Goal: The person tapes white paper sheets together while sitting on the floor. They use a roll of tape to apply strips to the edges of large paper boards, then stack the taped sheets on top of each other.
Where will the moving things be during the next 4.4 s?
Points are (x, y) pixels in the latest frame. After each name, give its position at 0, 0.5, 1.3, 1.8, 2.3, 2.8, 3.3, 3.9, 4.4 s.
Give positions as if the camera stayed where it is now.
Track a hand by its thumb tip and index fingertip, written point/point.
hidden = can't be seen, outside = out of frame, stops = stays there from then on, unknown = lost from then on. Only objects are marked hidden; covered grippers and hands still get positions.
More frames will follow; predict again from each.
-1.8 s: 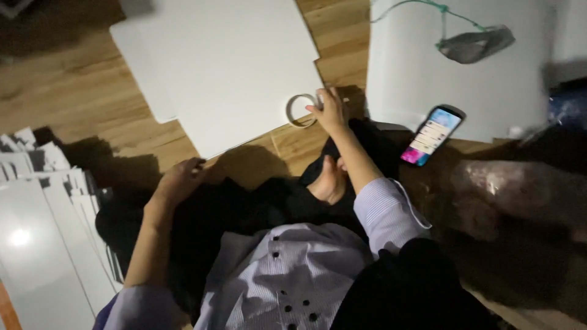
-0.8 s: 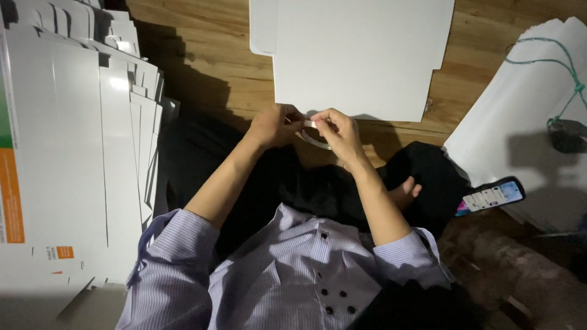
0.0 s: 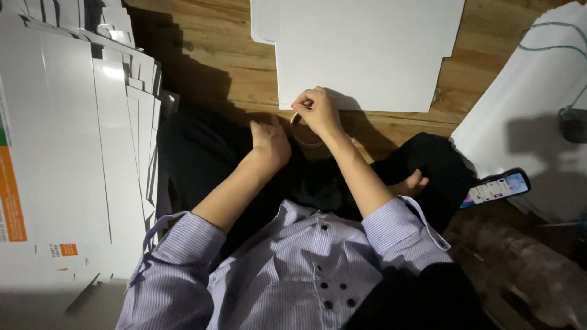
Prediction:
roll of white tape: (307, 129) (305, 129) (349, 130) (383, 130) (430, 122) (422, 126) (421, 126) (412, 126) (408, 126)
left hand: (282, 136)/(272, 117) (287, 139)/(272, 117) (272, 132)/(280, 106) (266, 126)/(269, 101) (273, 132)/(266, 102) (283, 132)/(263, 101) (264, 126)/(264, 100) (369, 149)/(378, 109) (381, 140)/(402, 112)
right hand: (293, 107)/(296, 105) (290, 105)/(295, 104) (292, 108)/(297, 104) (366, 117)/(369, 114) (419, 105)/(423, 106) (418, 108)/(422, 106) (416, 107)/(421, 107) (412, 107)/(414, 109) (409, 106)/(409, 112)

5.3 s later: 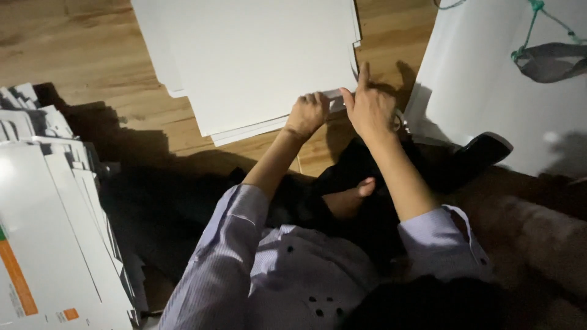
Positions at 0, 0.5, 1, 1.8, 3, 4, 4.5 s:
roll of white tape: (399, 122) (348, 123) (336, 131) (330, 139) (261, 160) (253, 160) (322, 149)
white die-cut sheet with printed side: (257, 55) (119, 9) outside (16, 265) (66, 249) stops
left hand: (319, 101)/(319, 97) (33, 28)/(23, 40) (4, 329)/outside (138, 288)/(139, 268) (191, 237)/(186, 232) (229, 138)/(226, 138) (238, 149)/(226, 146)
right hand: (341, 88)/(368, 62) (357, 92)/(365, 71) (344, 99)/(345, 83) (323, 105)/(324, 111) (244, 141)/(248, 140) (243, 130)/(247, 131) (294, 136)/(305, 132)

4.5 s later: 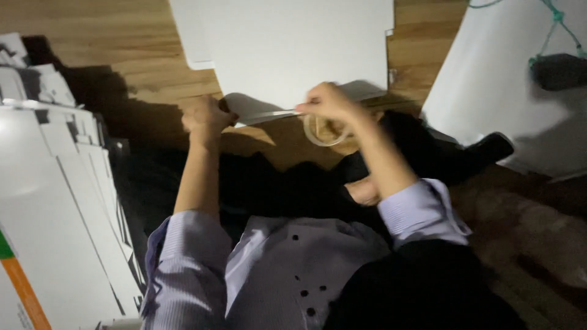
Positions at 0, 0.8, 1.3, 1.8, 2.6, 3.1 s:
roll of white tape: (326, 127) (402, 103) (400, 105) (396, 107) (391, 101) hidden
left hand: (234, 121)/(220, 117) (236, 120)/(223, 122) (239, 121)/(227, 122) (237, 119)/(224, 121) (293, 118)/(252, 96) (373, 98)/(382, 78)
right hand: (298, 111)/(308, 108) (394, 86)/(393, 86) (395, 89)/(399, 96) (391, 88)/(395, 93) (382, 84)/(386, 85) (378, 86)/(382, 88)

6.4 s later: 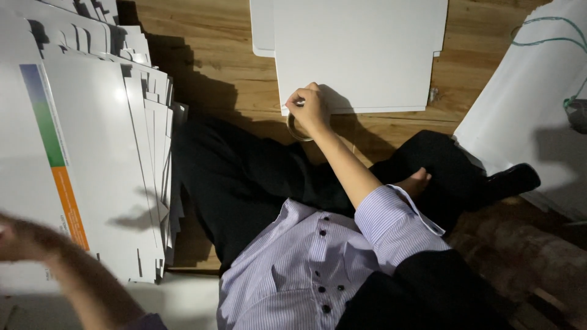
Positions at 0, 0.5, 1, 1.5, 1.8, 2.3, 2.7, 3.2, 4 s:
roll of white tape: (300, 126) (291, 116) (364, 123) (445, 130) (455, 134) (441, 135) (442, 136) (439, 133) (430, 137)
left hand: (0, 202)/(6, 221) (262, 109)/(260, 105) (267, 103)/(263, 97) (271, 112)/(266, 105) (272, 119)/(263, 107) (274, 120)/(263, 109) (274, 121)/(262, 109) (283, 109)/(268, 94) (386, 131)/(406, 109)
right hand: (288, 103)/(290, 106) (286, 106)/(289, 106) (297, 95)/(301, 94) (423, 116)/(424, 116) (439, 116)/(440, 115) (431, 117)/(432, 115) (432, 116)/(433, 114) (430, 114)/(434, 117) (423, 115)/(425, 119)

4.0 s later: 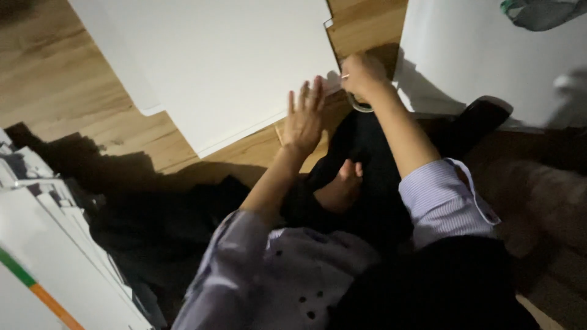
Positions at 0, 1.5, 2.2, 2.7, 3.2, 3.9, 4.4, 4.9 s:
roll of white tape: (360, 102) hidden (426, 172) (445, 173) (447, 192) hidden hidden (423, 180)
white die-cut sheet with printed side: (220, 62) (166, 52) (118, 152) (53, 274) (58, 243) stops
black smartphone: (479, 122) (479, 122) (491, 131) (478, 119) hidden hidden hidden hidden
left hand: (309, 118)/(317, 88) (199, 173)/(151, 168) (324, 170)/(338, 165) (349, 160)/(366, 154) (351, 158)/(369, 155) (331, 153)/(349, 152) (344, 142)/(356, 141) (178, 164)/(158, 146)
right hand: (343, 82)/(346, 86) (239, 112)/(233, 108) (452, 132)/(473, 144) (445, 145)/(470, 156) (441, 164)/(471, 160) (549, 43)/(568, 47) (452, 77)/(465, 95) (452, 130)/(460, 131)

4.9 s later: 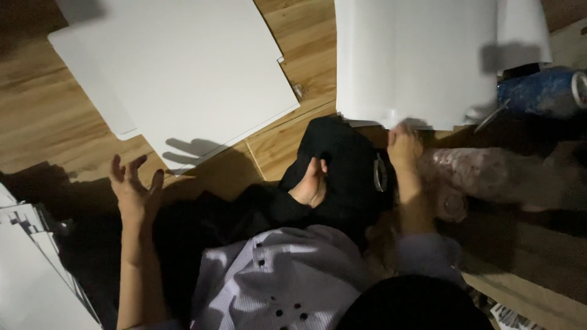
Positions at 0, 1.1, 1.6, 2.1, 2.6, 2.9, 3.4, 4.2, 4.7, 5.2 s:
batch of white die-cut sheets: (417, 62) (424, 63) (430, 67) (427, 52) (250, 5) (189, 103) (178, 96) (161, 44) (185, 86) (190, 101)
left hand: (162, 174)/(142, 159) (364, 60)/(361, 77) (402, 46)/(390, 54) (403, 22)/(371, 52) (196, 111)/(202, 132) (235, 199)/(236, 200) (226, 184)/(231, 182) (46, 89)/(55, 79) (35, 166)/(81, 162) (78, 130)/(105, 153)
right hand: (386, 131)/(392, 132) (378, 85)/(381, 71) (466, 124)/(432, 112) (483, 87)/(488, 83) (365, 13)/(380, 2) (267, 84)/(270, 87) (239, 147)/(254, 143) (269, 48)/(268, 51) (255, 129)/(265, 125) (268, 104)/(275, 119)

